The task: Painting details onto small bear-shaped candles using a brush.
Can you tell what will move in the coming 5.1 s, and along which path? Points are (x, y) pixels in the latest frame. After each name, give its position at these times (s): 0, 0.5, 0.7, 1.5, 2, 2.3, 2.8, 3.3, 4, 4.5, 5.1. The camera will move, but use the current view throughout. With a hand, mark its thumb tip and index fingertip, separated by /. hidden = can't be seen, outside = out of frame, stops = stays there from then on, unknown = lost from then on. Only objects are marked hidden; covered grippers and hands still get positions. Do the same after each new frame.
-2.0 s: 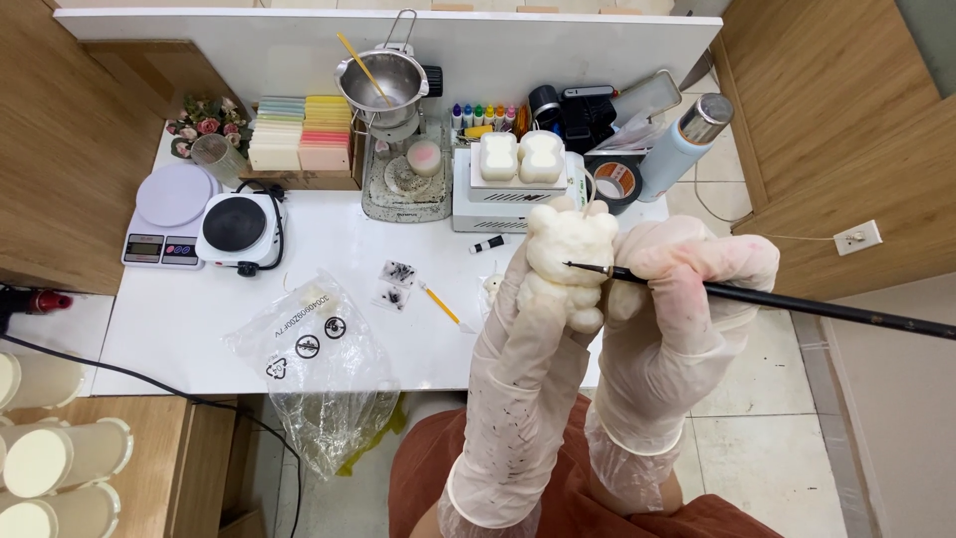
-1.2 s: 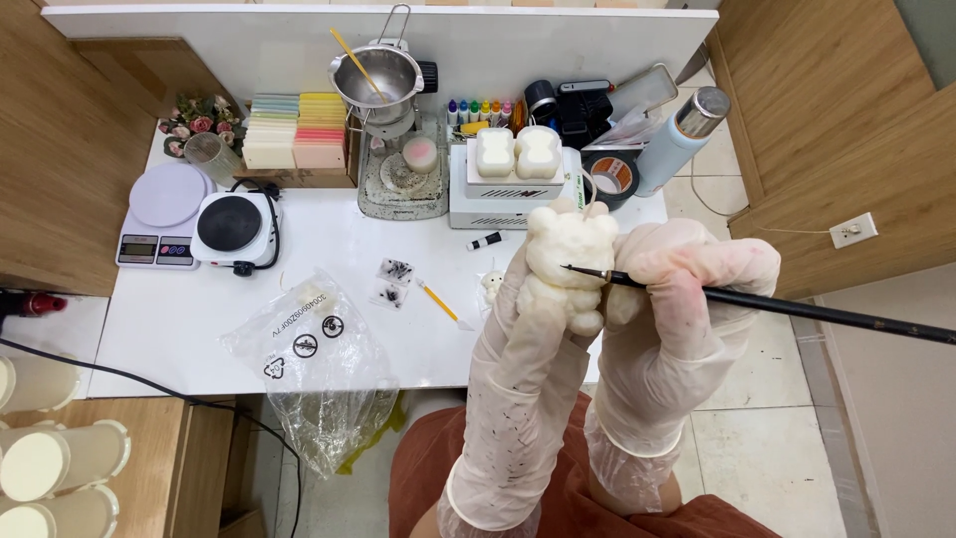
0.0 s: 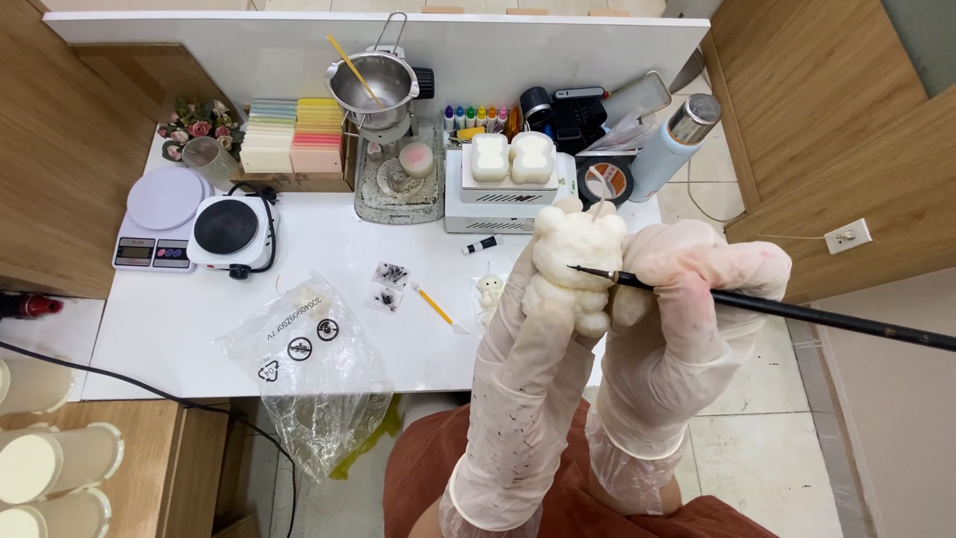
white bear-shaped candle: (574, 266) (570, 265) (568, 265) (553, 261) (552, 263) (553, 263) (557, 264) (556, 266) (555, 267) (565, 264) (542, 255)
thin black paintbrush: (774, 306) (765, 302) (765, 301) (764, 301) (755, 299) (755, 299) (758, 300) (755, 301) (756, 302) (754, 313) (753, 346)
left hand: (552, 293)/(572, 216) (548, 291)/(568, 216) (543, 294)/(559, 212) (547, 295)/(537, 219) (551, 297)/(532, 215) (556, 299)/(535, 216) (556, 300)/(537, 211) (557, 301)/(541, 215) (554, 298)/(539, 213) (541, 289)/(561, 212) (531, 276)/(553, 222)
right hand: (674, 261)/(688, 283) (668, 257)/(680, 277) (673, 257)/(686, 276) (695, 252)/(694, 278) (680, 254)/(689, 275) (670, 254)/(685, 273) (678, 258)/(684, 277) (678, 263)/(684, 279) (684, 266)/(683, 280) (689, 275)/(683, 287) (696, 298)/(695, 295)

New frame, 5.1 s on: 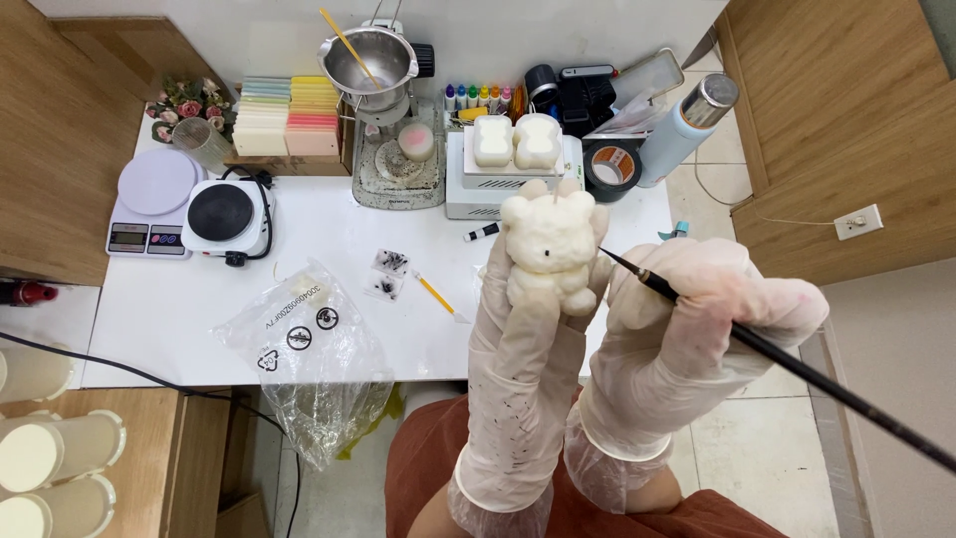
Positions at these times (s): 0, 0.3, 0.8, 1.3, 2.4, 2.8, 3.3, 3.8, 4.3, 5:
white bear-shaped candle: (550, 251) (533, 253) (506, 259) (502, 261) (500, 264) (500, 264) (501, 264) (503, 265) (505, 264) (540, 285)
thin black paintbrush: (777, 354) (705, 386) (652, 395) (641, 398) (643, 401) (640, 401) (644, 400) (642, 400) (691, 398) (727, 351)
left hand: (539, 276)/(561, 215) (469, 281)/(495, 172) (480, 290)/(468, 190) (481, 289)/(465, 186) (478, 292)/(465, 183) (477, 291)/(465, 186) (481, 287)/(465, 189) (482, 293)/(469, 187) (471, 288)/(470, 190) (448, 273)/(533, 191)
right hand: (717, 302)/(714, 296) (631, 301)/(672, 298) (583, 316)/(585, 310) (563, 327)/(567, 321) (564, 330)/(568, 319) (561, 331)/(562, 316) (561, 324)/(562, 318) (563, 325)/(565, 314) (615, 331)/(630, 320) (713, 332)/(669, 301)

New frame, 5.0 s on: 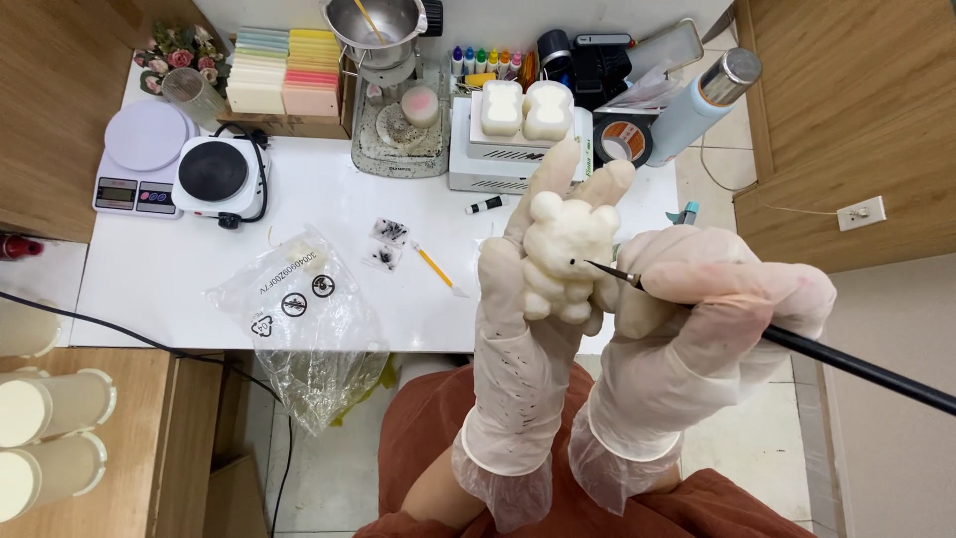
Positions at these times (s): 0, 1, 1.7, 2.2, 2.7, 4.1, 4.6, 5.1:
thin black paintbrush: (777, 336) (806, 287) (809, 291) (803, 291) (800, 289) (794, 289) stops
left hand: (469, 238)/(559, 155) (489, 246)/(570, 149) (492, 245)/(571, 149) (499, 237)/(568, 147) (498, 232)/(566, 147) (496, 239)/(564, 150) (510, 240)/(566, 149) (515, 239)/(563, 147)
right hand: (767, 315)/(709, 280) (767, 243)/(694, 259) (771, 258)/(691, 267) (766, 254)/(688, 262) (761, 257)/(678, 269) (756, 249)/(679, 262) (754, 251)/(677, 264) (750, 257)/(672, 269)

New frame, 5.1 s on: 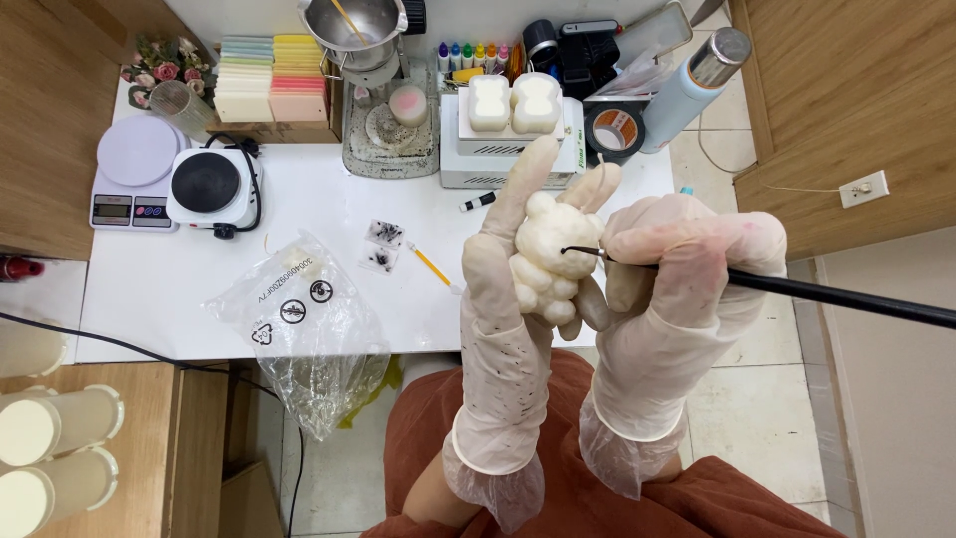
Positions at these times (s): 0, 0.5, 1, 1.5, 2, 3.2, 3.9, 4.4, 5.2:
white bear-shaped candle: (553, 257) (552, 257) (550, 258) (554, 259) (553, 253) (532, 248) (390, 339) (379, 345) (385, 334)
thin black paintbrush: (765, 282) (764, 283) (776, 268) (778, 289) (772, 292) (798, 286) (503, 289) (405, 314) (374, 293)
left hand: (478, 241)/(537, 143) (487, 238)/(537, 143) (456, 246)/(543, 150) (462, 242)/(552, 146) (460, 231)/(541, 143) (438, 221)/(530, 151) (338, 319)/(412, 302) (331, 340)/(391, 316) (345, 324)/(400, 312)
right hand: (719, 249)/(649, 263) (718, 246)/(648, 261) (751, 231)/(688, 255) (747, 257)/(676, 259) (713, 245)/(653, 258) (756, 205)/(713, 219) (475, 248)/(471, 227) (392, 302)/(384, 268) (635, 291)/(699, 277)

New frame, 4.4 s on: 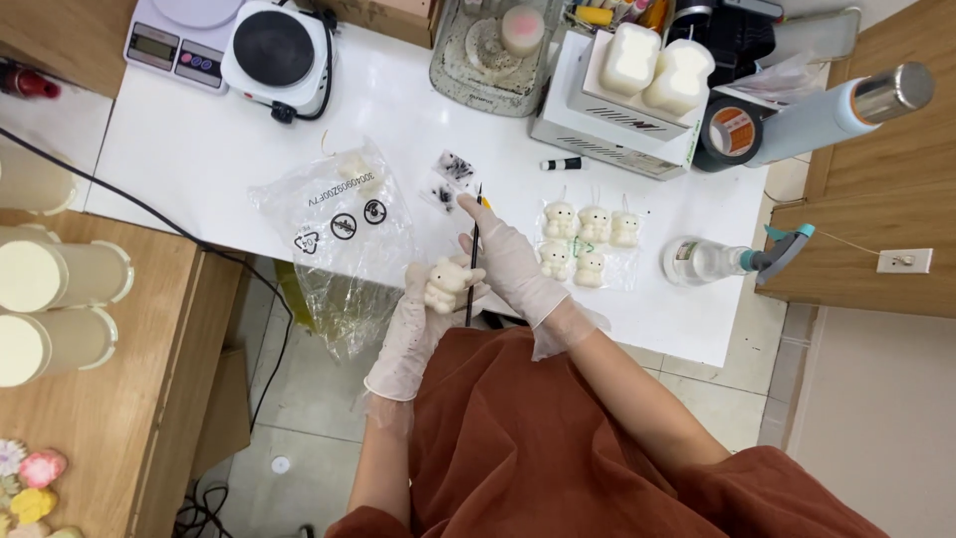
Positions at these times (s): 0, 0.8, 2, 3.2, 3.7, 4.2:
white bear-shaped candle: (448, 284) (447, 270) (429, 258) (429, 245) stops
thin black paintbrush: (474, 256) (448, 227) stops
clear spray bottle with gray and teal trigger: (720, 260) (720, 260) (556, 272) (494, 262) stops
left hand: (404, 266)/(463, 254) (412, 248)/(463, 250) (389, 236)/(443, 236) (393, 222)/(447, 226) stops
right hand: (463, 238)/(465, 199) (729, 311)/(825, 325) (529, 223)/(519, 220) (462, 207)/(470, 225) (461, 206)/(469, 222) (463, 202)/(470, 215)

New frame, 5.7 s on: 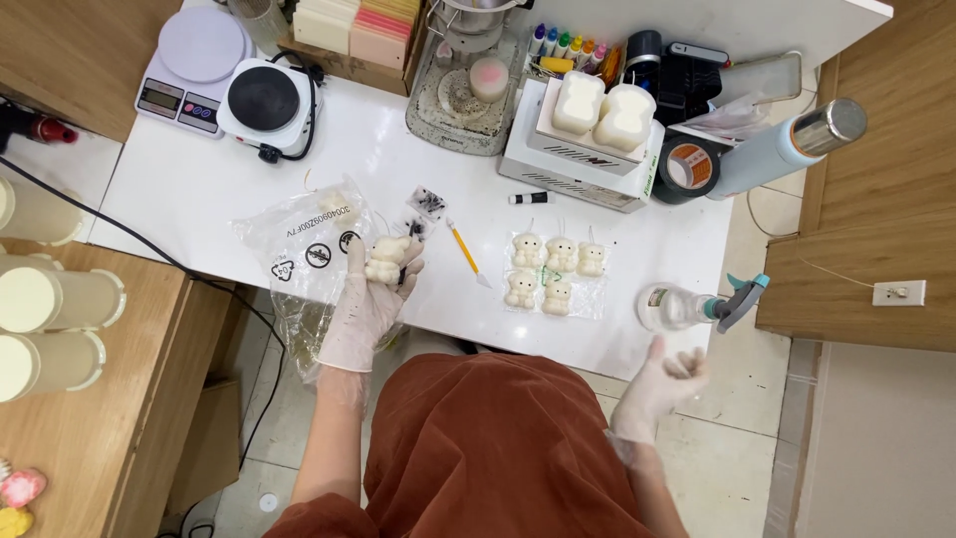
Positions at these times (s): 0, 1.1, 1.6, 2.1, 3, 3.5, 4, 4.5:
white bear-shaped candle: (390, 260) (398, 271) (376, 291) (376, 290) (377, 286) (396, 259) (574, 229) (643, 336)
thin black paintbrush: (406, 266) (434, 246) (448, 195) (429, 200) (426, 171) (512, 107) outside (955, 371)
left hand: (352, 238)/(406, 242) (364, 250)/(418, 259) (345, 273)/(394, 274) (347, 272)/(391, 266) (346, 271)/(394, 265) (358, 240)/(413, 237) (505, 209)/(619, 207) (567, 308)/(669, 356)
right hand: (655, 339)/(696, 347) (418, 236)/(407, 218) (420, 192)/(422, 194) (407, 199)/(411, 199) (400, 179)/(409, 188) (465, 109)/(455, 130) outside/(871, 217) outside/(920, 378)

